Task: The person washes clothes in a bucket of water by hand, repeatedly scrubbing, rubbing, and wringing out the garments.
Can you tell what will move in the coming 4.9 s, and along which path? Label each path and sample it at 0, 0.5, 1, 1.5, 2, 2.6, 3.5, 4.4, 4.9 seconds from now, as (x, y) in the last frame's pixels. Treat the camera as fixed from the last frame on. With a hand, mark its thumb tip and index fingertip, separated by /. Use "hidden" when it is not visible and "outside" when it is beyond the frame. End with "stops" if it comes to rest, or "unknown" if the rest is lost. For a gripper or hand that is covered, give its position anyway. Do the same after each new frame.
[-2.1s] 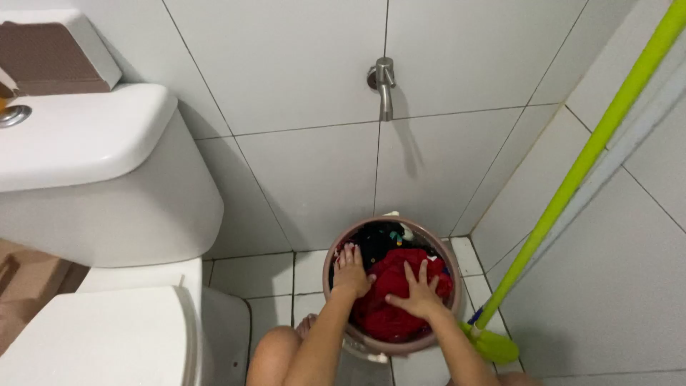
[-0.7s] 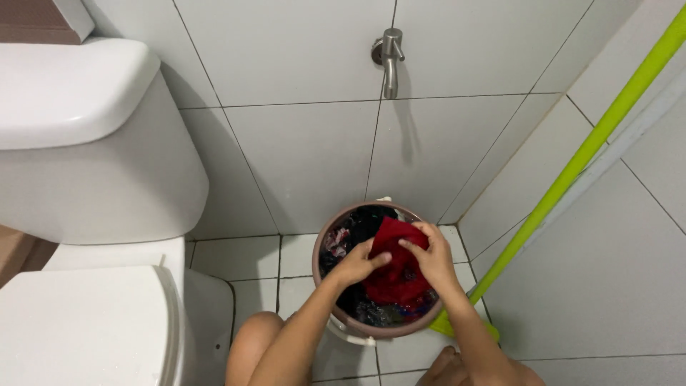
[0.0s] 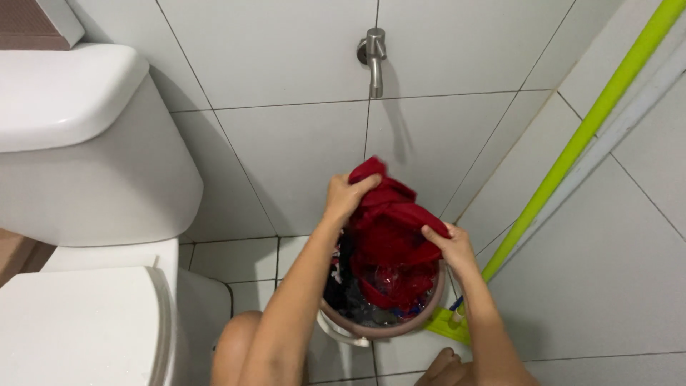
red garment: (392, 234) (385, 269) (390, 229) (384, 239) (380, 266) (382, 269) (383, 244) (373, 271) (373, 270)
left hand: (375, 180)/(373, 184) (394, 254)/(395, 228) (397, 175)/(401, 168) (354, 205)/(349, 195) (414, 222)/(407, 232) (385, 220)/(383, 235) (394, 200)/(401, 190) (393, 231)/(393, 232) (395, 232)/(391, 236)
right hand: (424, 227)/(421, 225) (385, 241)/(386, 234) (404, 223)/(399, 220) (415, 208)/(410, 202) (414, 228)/(400, 232) (389, 241)/(378, 247) (405, 222)/(413, 201) (397, 238)/(388, 238) (395, 239)/(386, 241)

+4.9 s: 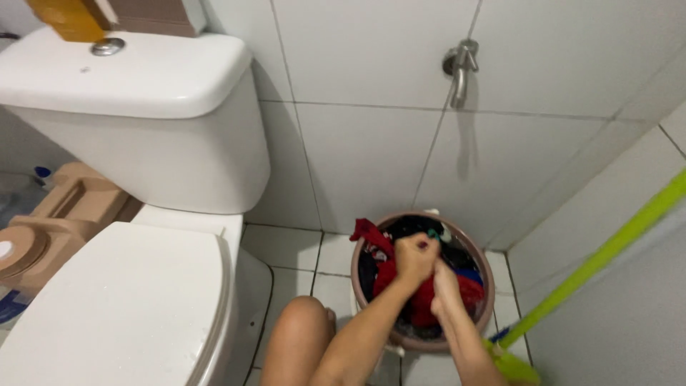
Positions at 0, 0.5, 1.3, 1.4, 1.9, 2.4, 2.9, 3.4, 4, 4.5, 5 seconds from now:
red garment: (414, 283) (406, 281) (426, 283) (419, 293) (414, 289) (417, 288) (422, 278) (409, 279) (397, 274) (426, 277) (408, 279)
left hand: (445, 248)/(440, 252) (448, 261)/(443, 267) (444, 256)/(442, 259) (429, 266)/(425, 261) (404, 308)/(408, 293) (406, 303)/(405, 286) (416, 247)/(420, 244) (479, 262)/(463, 264) (441, 248)/(436, 252) (417, 244)/(411, 250) (495, 298)/(463, 299)
right hand: (439, 257)/(428, 257) (448, 254)/(436, 253) (445, 284)/(447, 273) (432, 302)/(441, 291) (431, 317)/(428, 311) (427, 314)/(432, 302) (467, 262)/(463, 262) (454, 251)/(450, 238) (436, 245)/(424, 246) (461, 280)/(460, 268) (476, 240)/(464, 253)

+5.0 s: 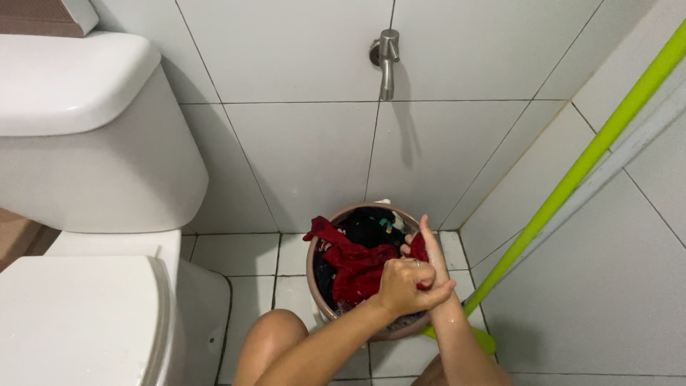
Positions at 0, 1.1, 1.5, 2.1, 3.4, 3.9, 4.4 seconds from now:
red garment: (364, 270) (381, 273) (374, 256) (404, 170) (383, 272) (389, 259) (362, 275)
left hand: (445, 280)/(416, 284) (412, 231)/(393, 224) (406, 188)/(405, 200) (407, 63)/(399, 11) (400, 228)/(398, 231) (379, 256)/(370, 233) (425, 239)/(415, 242)
right hand: (428, 222)/(418, 236) (433, 216)/(423, 228) (392, 263)/(395, 223) (401, 252)/(405, 239) (413, 245)/(424, 221) (457, 225)/(447, 225) (429, 229)/(404, 224)

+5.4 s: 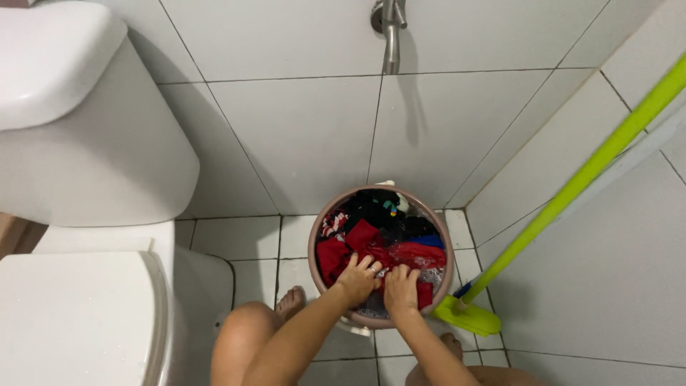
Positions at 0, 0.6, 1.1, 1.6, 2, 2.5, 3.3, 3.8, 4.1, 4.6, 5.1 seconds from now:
red garment: (377, 262) (391, 265) (364, 269) (383, 273) (384, 269) (379, 259) (398, 260) (370, 262) (362, 262) (405, 260) (389, 258)
left hand: (371, 288)/(375, 284) (393, 230)/(387, 229) (412, 254)/(404, 258) (389, 227)/(382, 240) (373, 301)/(369, 288) (373, 291)/(372, 277) (396, 212)/(396, 214) (411, 233)/(408, 235) (411, 242)/(405, 252) (422, 276)/(411, 234) (397, 229)/(402, 226)
right hand: (390, 285)/(395, 275) (426, 241)/(413, 238) (407, 234)/(393, 243) (395, 243)/(382, 249) (396, 295)/(402, 279) (397, 280)/(394, 269) (442, 218)/(422, 218) (415, 229)/(401, 233) (411, 222)/(398, 228) (430, 212)/(420, 233) (423, 269)/(429, 253)

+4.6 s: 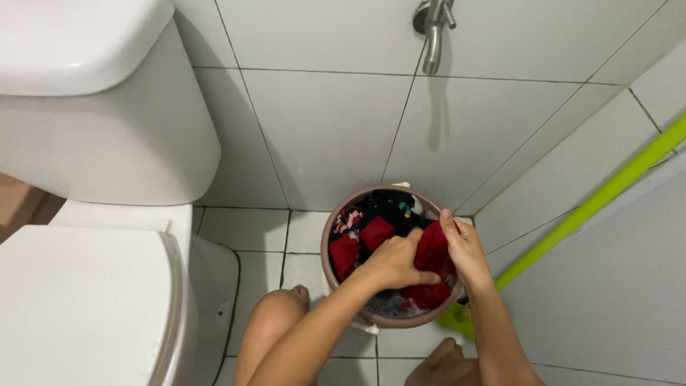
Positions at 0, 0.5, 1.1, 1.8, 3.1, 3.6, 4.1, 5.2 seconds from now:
red garment: (420, 259) (405, 256) (382, 258) (409, 265) (426, 240) (404, 276) (412, 263) (414, 250)
left hand: (440, 275)/(429, 234) (419, 227)/(423, 225) (455, 244)/(437, 253) (453, 218)/(448, 193) (416, 197)/(424, 193) (441, 204)/(434, 210) (440, 207)/(438, 184) (409, 190)/(404, 185)
right hand: (447, 214)/(435, 234) (435, 269)/(440, 255) (442, 211)/(436, 227) (462, 199)/(442, 198) (492, 215)/(464, 200) (443, 217)/(432, 218) (459, 206)/(444, 201) (474, 211)/(440, 204)

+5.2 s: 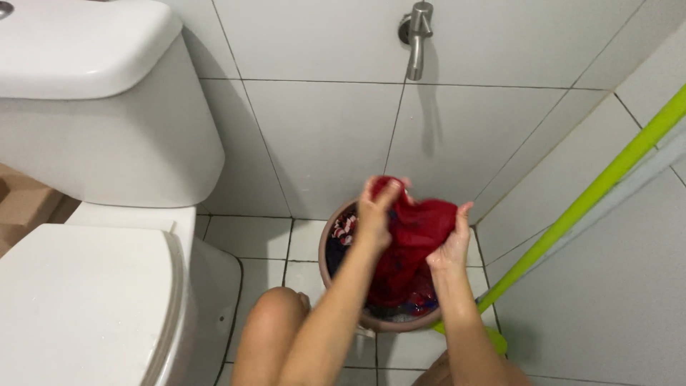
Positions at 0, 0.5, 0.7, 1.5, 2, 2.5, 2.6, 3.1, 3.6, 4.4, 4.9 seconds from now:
red garment: (407, 242) (385, 261) (383, 260) (408, 266) (410, 254) (389, 261) (398, 274) (416, 265) (429, 253) (421, 271) (423, 259)
left hand: (400, 184)/(397, 180) (457, 249)/(449, 253) (436, 216)/(432, 220) (410, 251)/(409, 240) (420, 198)/(416, 190) (455, 230)/(441, 238) (458, 232)/(448, 231) (385, 195)/(382, 202) (397, 216)/(405, 221) (403, 222)/(395, 231) (416, 231)/(417, 233)
right hand: (465, 206)/(434, 201) (447, 222)/(433, 222) (430, 228)/(419, 229) (459, 233)/(462, 228) (458, 223)/(445, 214) (448, 235)/(432, 231) (437, 245)/(412, 252) (448, 244)/(434, 253) (457, 235)/(446, 239) (435, 258)/(431, 261) (427, 237)/(425, 238)

